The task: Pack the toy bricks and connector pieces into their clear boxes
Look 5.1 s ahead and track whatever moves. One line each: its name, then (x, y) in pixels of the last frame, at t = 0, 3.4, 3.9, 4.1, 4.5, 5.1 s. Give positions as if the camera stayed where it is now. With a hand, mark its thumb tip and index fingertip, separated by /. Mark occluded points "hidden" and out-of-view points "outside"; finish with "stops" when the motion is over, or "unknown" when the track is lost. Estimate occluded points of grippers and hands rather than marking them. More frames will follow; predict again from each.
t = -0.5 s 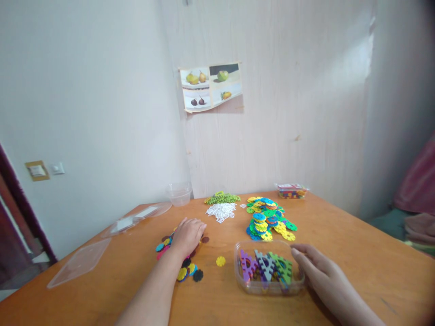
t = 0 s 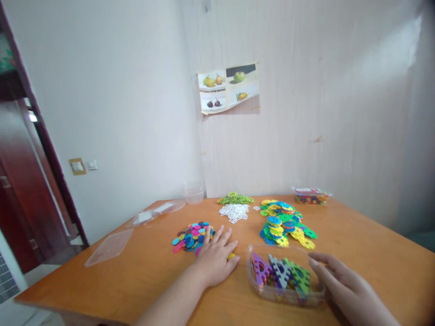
clear rectangular plastic lid: (111, 246) (123, 249) (201, 207) (242, 223) (285, 241) (289, 255)
yellow snowflake disc: (231, 256) (188, 269) stops
left hand: (239, 259)/(239, 245) (134, 246)/(133, 254) (177, 207)/(179, 212) (211, 207)/(212, 215) (248, 213)/(248, 227) (253, 229)/(249, 239)
right hand: (314, 265)/(308, 259) (309, 260)/(300, 257) (313, 257)/(304, 254) (319, 255)/(308, 251) (327, 239)/(318, 255) (301, 241)/(293, 236)

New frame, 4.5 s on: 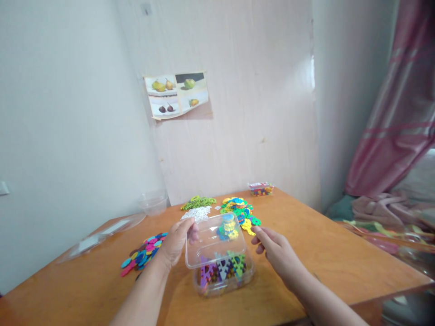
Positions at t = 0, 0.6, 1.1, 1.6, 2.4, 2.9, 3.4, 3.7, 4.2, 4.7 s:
clear rectangular plastic lid: (215, 240) (224, 255) (227, 261) (228, 263) (231, 263) (230, 263) (230, 260) (234, 224) (215, 213) (222, 248)
left hand: (196, 218)/(197, 231) (203, 233)/(201, 243) (199, 242)/(201, 250) (199, 248)/(204, 254) (203, 246)/(204, 257) (204, 245)/(205, 255) (200, 234)/(203, 244) (193, 228)/(198, 232) (201, 238)/(207, 235) (203, 240)/(210, 236)
right hand: (258, 228)/(254, 242) (242, 234)/(239, 231) (245, 237)/(242, 235) (249, 241)/(244, 239) (247, 240)/(243, 240) (246, 239)/(243, 241) (249, 230)/(248, 233) (255, 218)/(258, 221) (222, 235)/(233, 235) (242, 223)/(245, 230)

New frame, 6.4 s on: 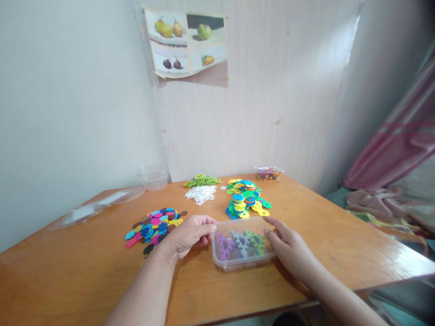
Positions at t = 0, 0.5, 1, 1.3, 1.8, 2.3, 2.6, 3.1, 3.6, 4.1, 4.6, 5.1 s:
clear rectangular plastic lid: (244, 241) (237, 231) (235, 228) (235, 226) (237, 229) (238, 228) (237, 228) (236, 228) (234, 227) (230, 229) stops
clear box of triangular connector pieces: (243, 248) (243, 248) (243, 248) (243, 248) (240, 230) (239, 231) (239, 231) (238, 232) (236, 232) (228, 235) stops
left hand: (217, 228)/(217, 230) (212, 223)/(212, 224) (210, 210)/(209, 211) (225, 238)/(220, 207) (231, 251)/(223, 212) stops
right hand: (267, 231)/(263, 220) (256, 221)/(254, 213) (262, 206)/(255, 208) (258, 206)/(248, 202) (255, 215)/(247, 206) (257, 216)/(249, 207) (257, 216)/(249, 207) (256, 217)/(249, 207) (238, 235)/(228, 210) (230, 244)/(225, 216) stops

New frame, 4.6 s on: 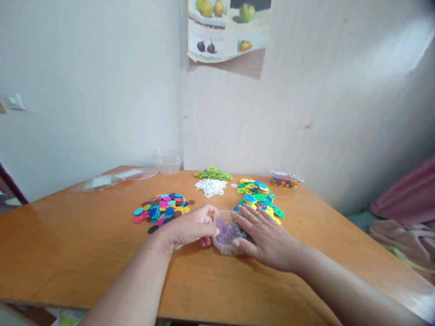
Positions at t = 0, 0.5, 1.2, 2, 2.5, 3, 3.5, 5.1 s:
clear rectangular plastic lid: (236, 227) (235, 228) (242, 228) stops
clear box of triangular connector pieces: (234, 236) (234, 236) (242, 236) (245, 236) stops
left hand: (220, 233)/(221, 221) (219, 228)/(221, 210) (230, 248)/(234, 244) (229, 249)/(241, 243) (230, 249)/(241, 240) (213, 206)/(210, 206) (217, 209)/(212, 216) (220, 210)/(216, 219)
right hand: (236, 245)/(233, 216) (236, 242)/(233, 215) (250, 241)/(243, 224) (264, 252)/(255, 244) (262, 253)/(255, 242) (280, 207)/(273, 215) (265, 213)/(266, 221) unknown

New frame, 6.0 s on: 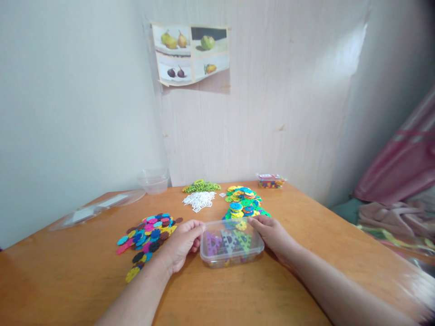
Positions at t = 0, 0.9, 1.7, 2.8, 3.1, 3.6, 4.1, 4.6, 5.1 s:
clear rectangular plastic lid: (232, 239) (231, 239) (245, 222) (284, 180) (278, 170) (273, 164) stops
clear box of triangular connector pieces: (232, 246) (231, 247) (246, 228) (283, 185) (277, 176) (272, 169) stops
left hand: (208, 227)/(205, 231) (202, 241)/(202, 241) (221, 227)/(220, 222) (265, 186)/(263, 183) (262, 177)/(260, 174) (258, 168)/(256, 166) stops
right hand: (249, 219)/(247, 225) (258, 229)/(261, 237) (276, 221)/(276, 224) (303, 182)/(309, 187) (297, 170)/(303, 174) (288, 161)/(292, 166) stops

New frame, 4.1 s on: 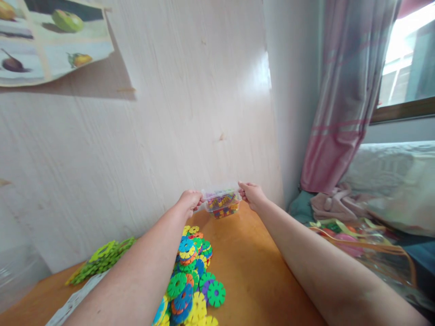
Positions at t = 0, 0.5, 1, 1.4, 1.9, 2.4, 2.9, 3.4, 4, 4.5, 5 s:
left hand: (205, 198)/(203, 197) (205, 197)/(203, 198) (205, 197)/(203, 199) (203, 199)/(203, 199) (204, 194)/(202, 199) (192, 192)/(193, 198) (145, 219)/(149, 222) outside outside outside unknown
right hand: (237, 182)/(242, 187) (238, 181)/(241, 187) (238, 183)/(240, 188) (237, 182)/(241, 187) (239, 183)/(240, 187) (250, 182)/(246, 189) (247, 195)/(246, 201) (252, 206)/(252, 210) (255, 233)/(256, 248) (249, 246)/(251, 256) (245, 246)/(249, 253)

